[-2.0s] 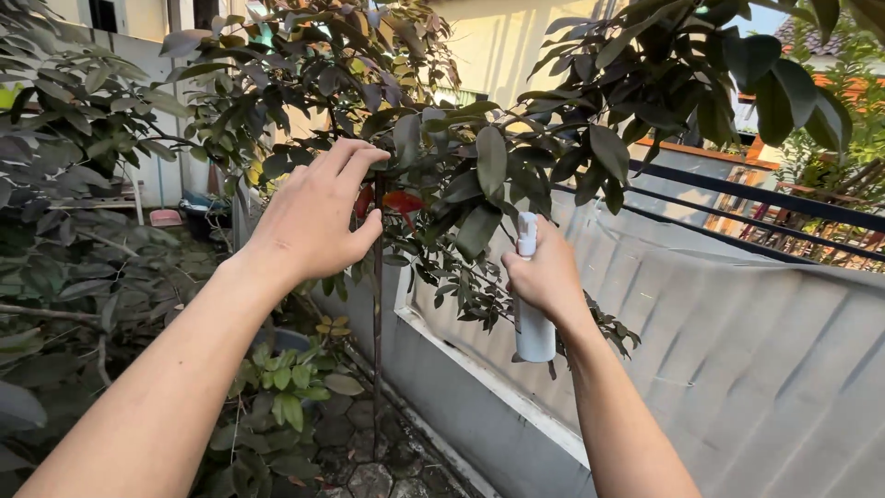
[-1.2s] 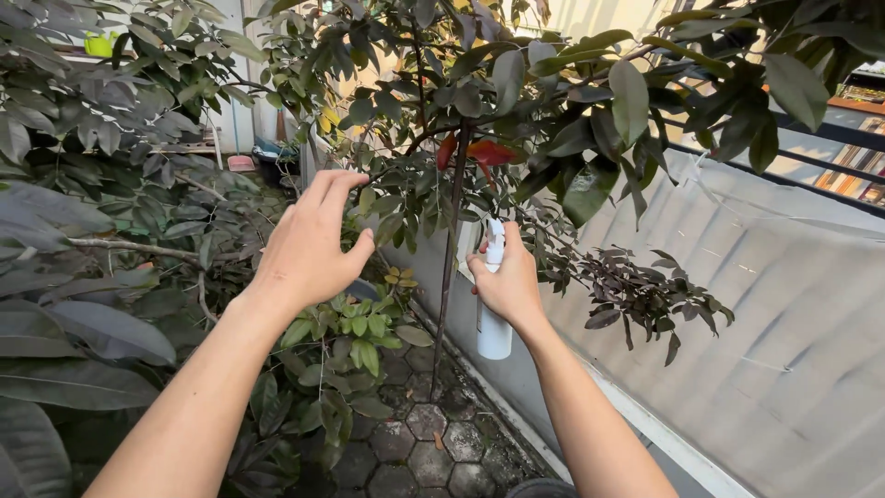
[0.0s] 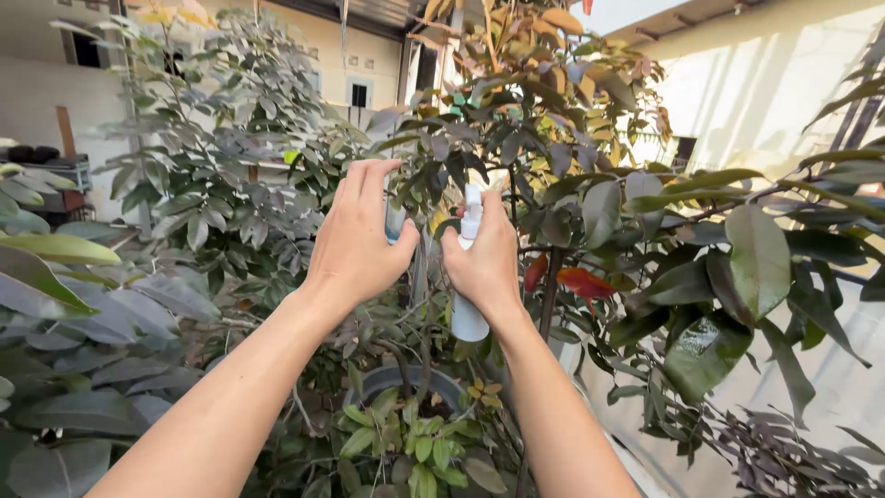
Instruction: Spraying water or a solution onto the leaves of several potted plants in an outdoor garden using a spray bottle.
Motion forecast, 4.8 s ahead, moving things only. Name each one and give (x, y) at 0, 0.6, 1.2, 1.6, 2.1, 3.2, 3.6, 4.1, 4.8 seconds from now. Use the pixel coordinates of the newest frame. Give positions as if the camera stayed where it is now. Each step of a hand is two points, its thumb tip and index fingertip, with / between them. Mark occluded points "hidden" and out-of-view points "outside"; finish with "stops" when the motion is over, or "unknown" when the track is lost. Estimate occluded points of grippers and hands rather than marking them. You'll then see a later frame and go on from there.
white spray bottle: (470, 267) (481, 223) (580, 99) (538, 43) (561, 48) (590, 222) (509, 459) (457, 476) (466, 452)
left hand: (407, 223)/(395, 163) (405, 166)/(390, 100) (431, 86)/(420, 15) (413, 54)/outside (411, 60)/outside unknown
right hand: (451, 227)/(470, 210) (438, 172)/(467, 155) (530, 82)/(554, 70) (506, 13)/outside (517, 29)/outside (575, 181)/(590, 164) (500, 406)/(505, 387) (436, 439)/(461, 396) (438, 425)/(455, 402)

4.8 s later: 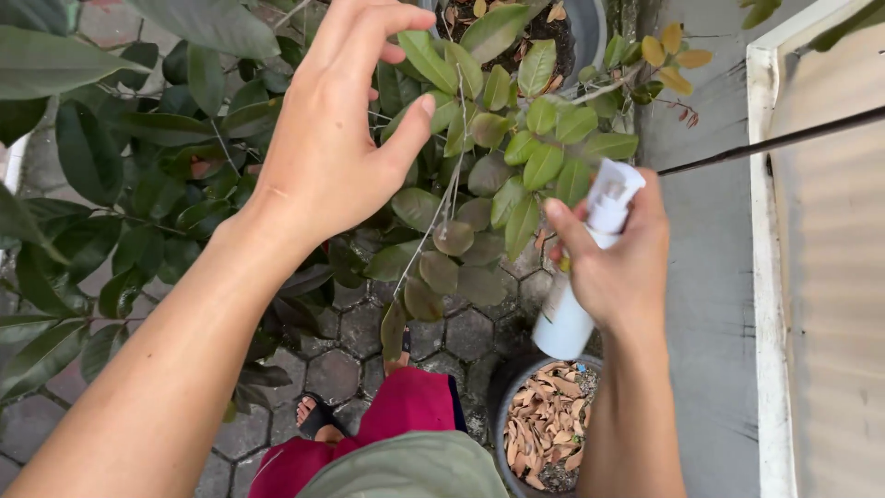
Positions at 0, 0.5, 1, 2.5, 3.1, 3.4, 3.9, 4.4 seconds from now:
white spray bottle: (584, 267) (533, 187) (501, 87) (353, 2) (415, 37) outside outside outside
left hand: (424, 107)/(418, 32) (350, 64)/outside outside outside outside outside outside outside
right hand: (553, 202)/(601, 175) (480, 141)/(531, 90) (444, 50)/outside outside (377, 54)/(368, 32) outside outside outside

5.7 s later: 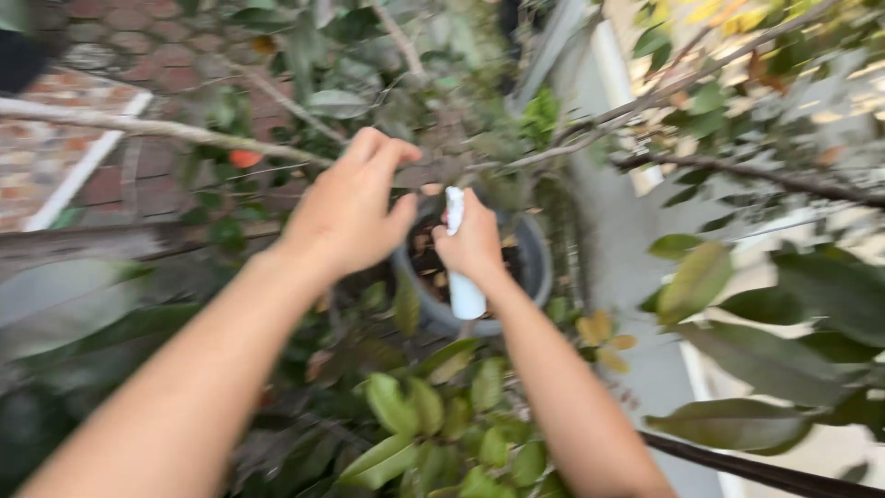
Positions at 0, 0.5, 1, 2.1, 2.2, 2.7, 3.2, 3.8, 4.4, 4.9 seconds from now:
white spray bottle: (462, 257) (580, 252) (611, 382) (572, 479) (505, 392) (381, 216) (10, 191) outside outside hidden
left hand: (408, 198)/(408, 152) (447, 181)/(459, 120) (516, 242)/(552, 165) (482, 258)/(506, 222) (368, 198)/(387, 167) (24, 202)/(19, 126) unknown
right hand: (448, 225)/(452, 198) (583, 214)/(602, 211) (639, 337)/(646, 335) (558, 404)/(593, 391) (481, 339)/(508, 317) (348, 177)/(362, 157) outside unknown

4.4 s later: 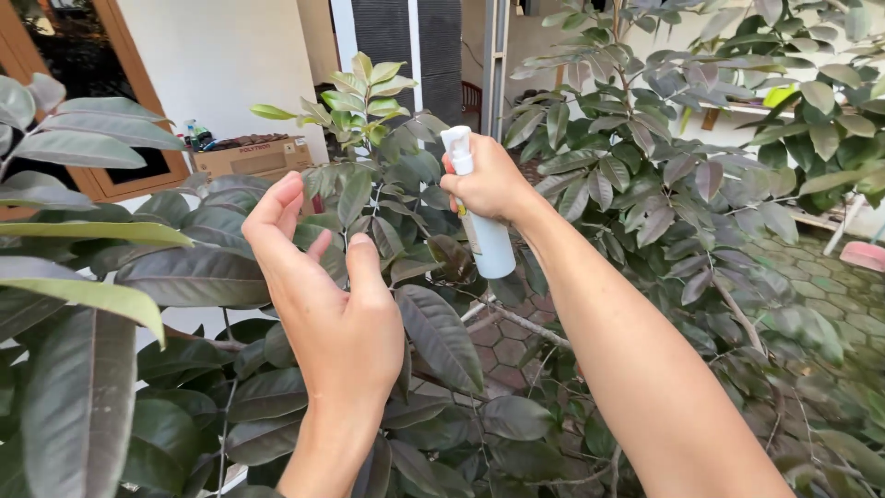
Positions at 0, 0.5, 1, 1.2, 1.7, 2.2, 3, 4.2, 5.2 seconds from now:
white spray bottle: (478, 208) (456, 178) (603, 229) (647, 219) (636, 231) (635, 264) (697, 324) (718, 404) outside
left hand: (361, 242)/(302, 185) (397, 235)/(338, 175) (606, 242)/(552, 194) (668, 284)/(615, 248) (623, 283)/(605, 219) (543, 260)/(536, 223) (570, 254)/(571, 218) (611, 336)/(599, 276) outside
right hand: (442, 184)/(448, 168) (422, 153)/(428, 139) (579, 181)/(588, 182) (626, 186)/(646, 168) (602, 199)/(636, 155) (602, 236)/(622, 219) (675, 299)/(685, 272) (692, 378)/(700, 365) outside

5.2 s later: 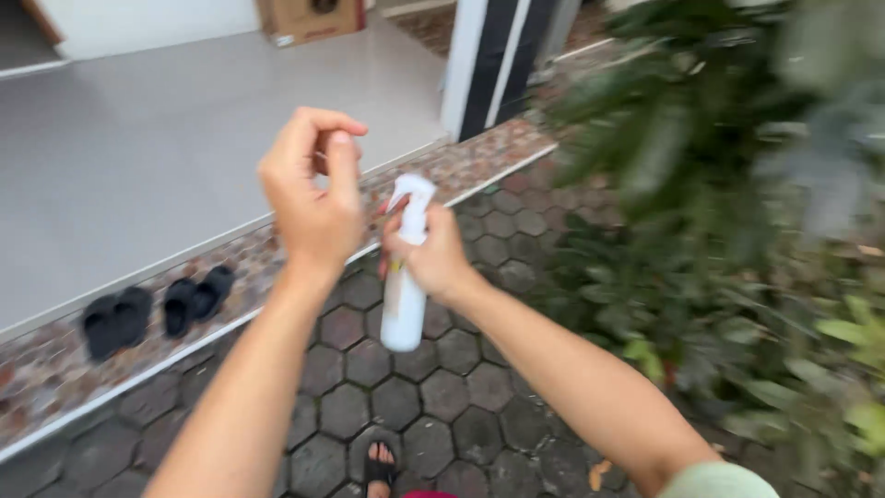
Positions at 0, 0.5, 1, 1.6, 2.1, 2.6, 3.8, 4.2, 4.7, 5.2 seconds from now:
white spray bottle: (408, 268) (264, 110) (336, 79) (379, 95) (519, 179) (530, 149) (531, 107) (540, 91) (548, 48) (518, 12)
left hand: (337, 144)/(352, 148) (145, 23)/(149, 20) outside outside (405, 38)/(416, 38) (520, 50)/(532, 51) (513, 111)/(533, 126) (523, 94)/(542, 106) (566, 41)/(571, 47) (545, 10)/(547, 10)
right hand: (412, 203)/(406, 203) (269, 76)/(269, 61) (332, 67)/(341, 54) (391, 77)/(405, 76) (534, 164)/(540, 166) (543, 141)/(554, 144) (553, 93)/(560, 99) (561, 81)/(561, 82) (569, 47)/(571, 51) (534, 10)/(524, 7)

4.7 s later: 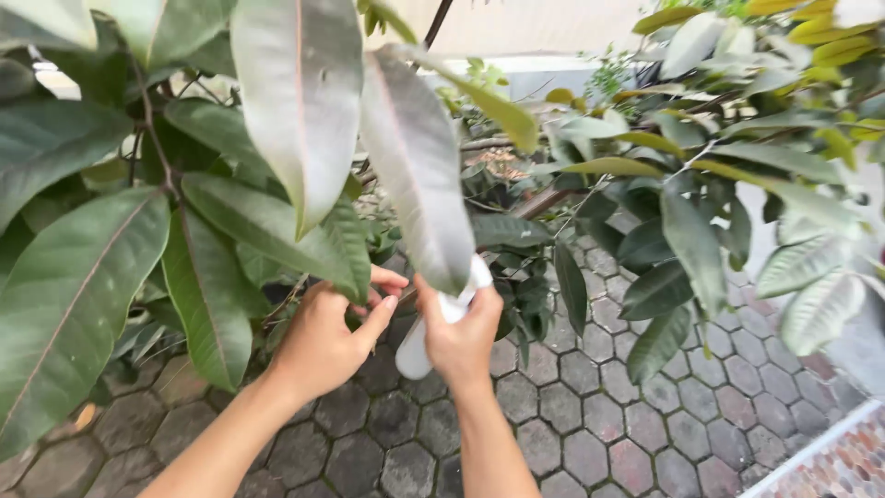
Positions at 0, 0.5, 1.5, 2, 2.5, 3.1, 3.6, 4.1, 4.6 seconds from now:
white spray bottle: (440, 321) (601, 299) (412, 397) (303, 362) (322, 284) (376, 235) (363, 232) (385, 222) (334, 243)
left hand: (398, 305)/(401, 285) (532, 277)/(538, 265) (343, 379)/(348, 375) (81, 449)/(96, 439) (132, 294)/(138, 286) (238, 195)/(248, 183) (217, 219)/(236, 202) (299, 189)/(306, 150) (288, 208)/(298, 186)
right hand: (418, 277)/(440, 252) (600, 245)/(626, 255) (381, 362)/(395, 340) (279, 331)/(294, 320) (321, 243)/(331, 240) (400, 188)/(404, 187) (379, 193)/(400, 192) (395, 184)/(419, 181) (341, 200)/(357, 195)

